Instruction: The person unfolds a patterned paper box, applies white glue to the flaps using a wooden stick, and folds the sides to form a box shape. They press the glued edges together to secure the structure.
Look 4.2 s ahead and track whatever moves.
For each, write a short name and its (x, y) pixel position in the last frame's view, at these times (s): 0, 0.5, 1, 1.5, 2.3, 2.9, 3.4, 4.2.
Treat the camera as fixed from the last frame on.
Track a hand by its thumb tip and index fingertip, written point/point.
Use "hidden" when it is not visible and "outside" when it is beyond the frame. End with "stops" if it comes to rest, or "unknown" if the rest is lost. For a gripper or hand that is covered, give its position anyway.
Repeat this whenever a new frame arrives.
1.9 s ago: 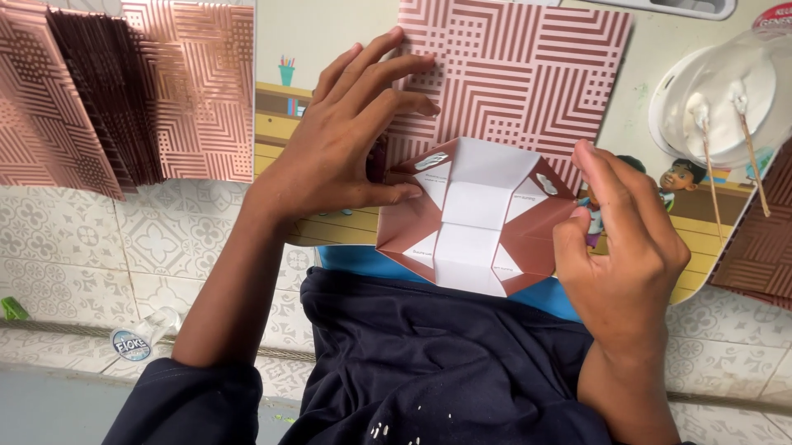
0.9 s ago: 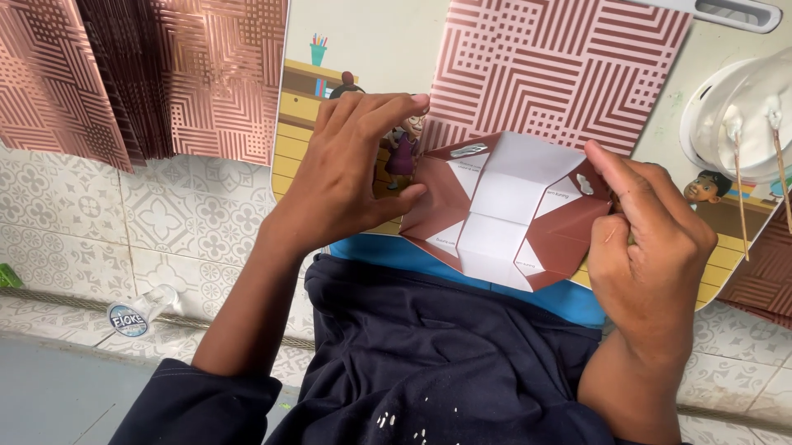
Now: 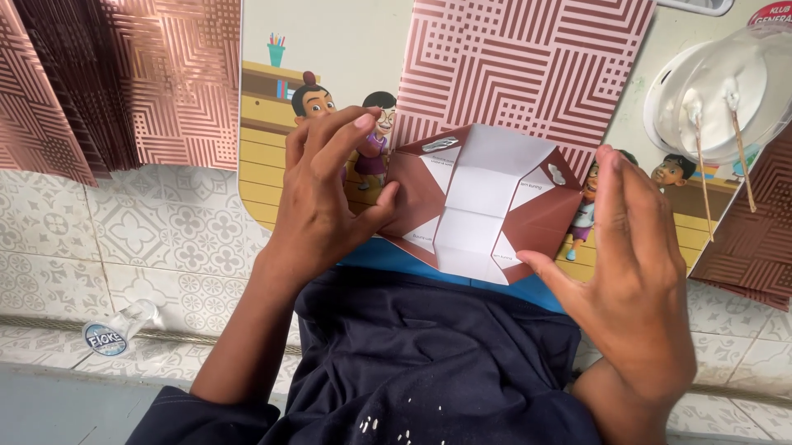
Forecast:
pink patterned paper box with brown and white flaps: (506, 131) (504, 133) (488, 131) (490, 125) (488, 123) (488, 127) (489, 132) (482, 136)
left hand: (392, 181)/(367, 120) (388, 180)/(355, 125) (394, 193)/(336, 126) (394, 189)/(337, 122) (396, 183)/(363, 127) (375, 186)/(379, 142) (400, 201)/(394, 149) (425, 254)/(437, 216)
right hand: (523, 249)/(608, 154) (536, 243)/(585, 234) (529, 247)/(560, 236) (535, 220)/(601, 148) (536, 208)/(553, 158) (546, 231)/(522, 201) (497, 244)/(500, 215) (472, 259)/(455, 196)

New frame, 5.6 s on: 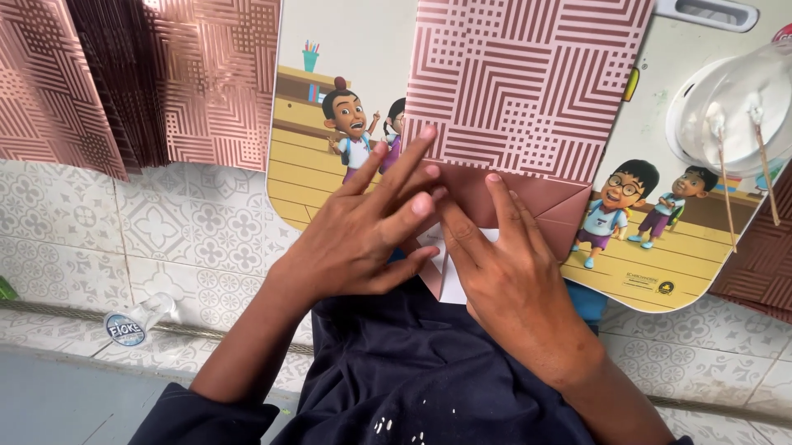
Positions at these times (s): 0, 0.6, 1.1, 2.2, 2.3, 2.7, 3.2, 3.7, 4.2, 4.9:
left hand: (432, 242)/(438, 196) (430, 247)/(421, 165) (447, 254)/(448, 214) (441, 218)/(423, 155) (441, 215)/(429, 142) (449, 249)/(461, 196) (440, 228)/(434, 164) (423, 157)/(346, 75) (430, 142)/(359, 73) (422, 140)/(338, 63)
right hand: (467, 253)/(454, 216) (460, 252)/(444, 212) (464, 251)/(447, 211) (463, 247)/(448, 214) (464, 246)/(448, 211) (468, 246)/(450, 212) (475, 224)/(445, 198) (444, 225)/(434, 195) (403, 235)/(438, 214) (460, 225)/(437, 208)

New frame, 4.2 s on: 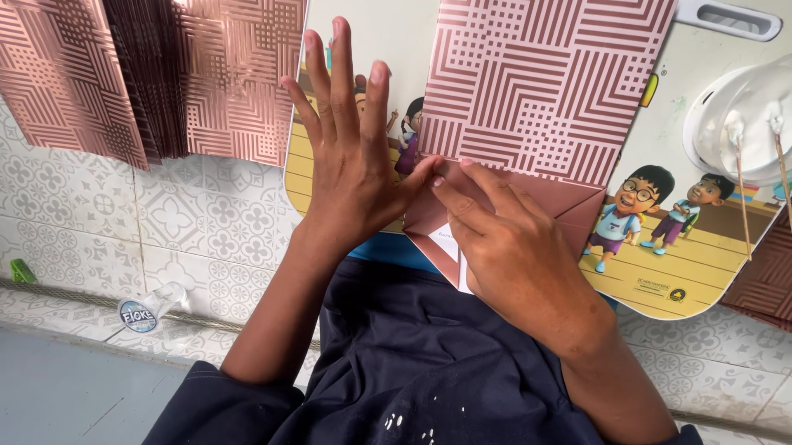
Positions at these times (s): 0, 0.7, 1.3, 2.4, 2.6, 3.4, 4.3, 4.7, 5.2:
left hand: (450, 144)/(387, 72) (443, 141)/(367, 62) (454, 143)/(383, 66) (483, 190)/(445, 99) (478, 191)/(452, 103) (513, 209)/(534, 129) (534, 205)/(529, 109) (550, 212)/(531, 109) (551, 208)/(528, 112)
right hand: (422, 234)/(458, 215) (479, 227)/(457, 209) (479, 241)/(457, 216) (488, 248)/(467, 223) (511, 251)/(488, 224) (552, 241)/(543, 222) (583, 223)/(571, 212) (592, 211)/(575, 210) (610, 214)/(594, 203)

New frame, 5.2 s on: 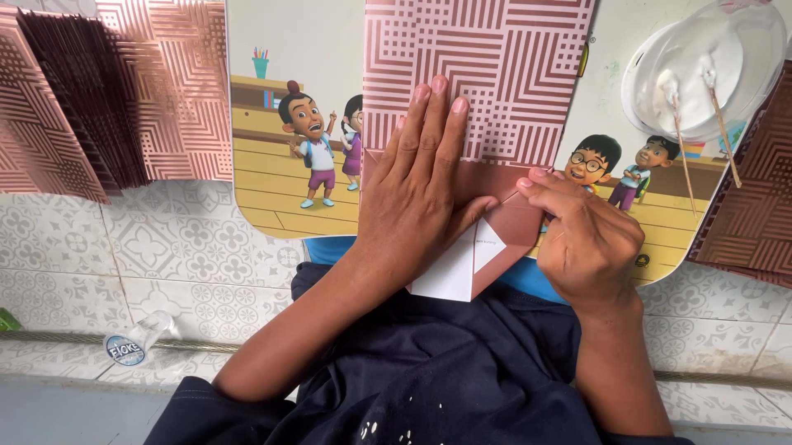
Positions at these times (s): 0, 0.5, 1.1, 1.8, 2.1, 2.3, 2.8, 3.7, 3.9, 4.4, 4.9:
left hand: (502, 195)/(459, 104) (503, 193)/(459, 103) (502, 193)/(456, 102) (490, 182)/(451, 101) (491, 180)/(451, 101) (488, 178)/(451, 101) (489, 179)/(452, 100) (494, 179)/(453, 100) (494, 178)/(454, 100) (494, 181)/(454, 101) (507, 193)/(460, 98)
right hand: (556, 196)/(535, 187) (562, 188)/(542, 183) (545, 198)/(528, 195) (485, 230)/(475, 228) (486, 230)/(476, 228) (476, 239)/(467, 242) (476, 241)/(468, 245) (482, 228)/(471, 220) (484, 227)/(473, 219) (489, 245)/(476, 236) (532, 201)/(524, 198)

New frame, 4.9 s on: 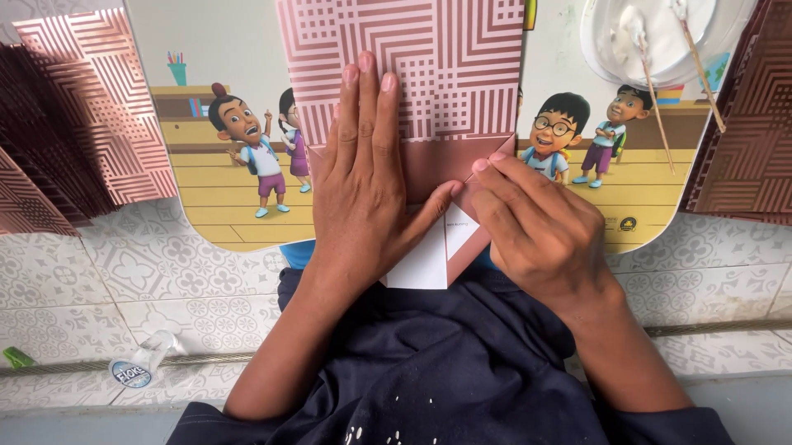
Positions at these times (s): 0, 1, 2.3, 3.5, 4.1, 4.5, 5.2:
pink patterned paper box with brown and white flaps: (410, 127) (409, 128) (407, 130) (387, 124) stops
left hand: (464, 176)/(388, 83) (462, 177)/(387, 84) (428, 179)/(381, 85) (270, 190)/(233, 104) (289, 213)/(266, 125) (268, 213)/(243, 121) (299, 222)/(256, 124)
right hand: (486, 182)/(474, 180) (492, 166)/(486, 177) (433, 225)/(430, 235) (368, 217)/(329, 200) (342, 236)/(329, 198) (369, 213)/(334, 198) (357, 214)/(322, 197)

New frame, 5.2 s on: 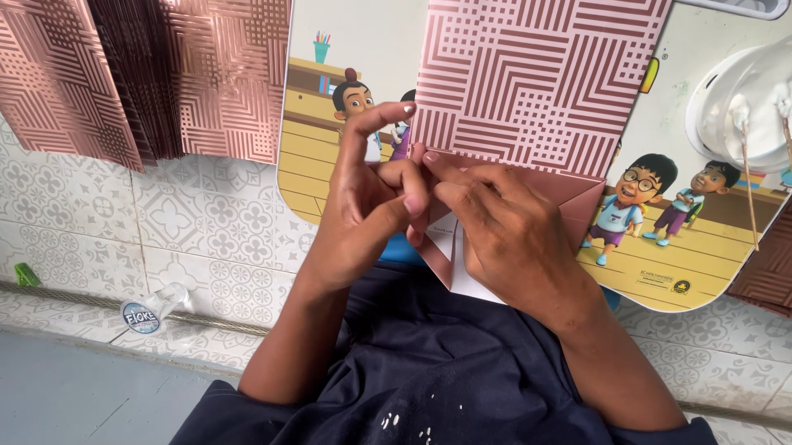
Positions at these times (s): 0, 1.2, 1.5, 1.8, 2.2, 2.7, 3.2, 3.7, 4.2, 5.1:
left hand: (415, 204)/(403, 106) (408, 186)/(406, 121) (420, 199)/(421, 127) (413, 192)/(406, 112) (397, 173)/(399, 117) (393, 176)/(408, 129) (400, 177)/(421, 138) (415, 169)/(437, 147) (413, 192)/(441, 155) (422, 192)/(433, 160)
right hand: (453, 211)/(435, 187) (451, 204)/(440, 191) (457, 206)/(441, 192) (459, 203)/(442, 192) (467, 202)/(445, 184) (460, 209)/(441, 185) (455, 229)/(448, 209) (509, 233)/(476, 197) (487, 236)/(460, 211) (496, 240)/(467, 221)

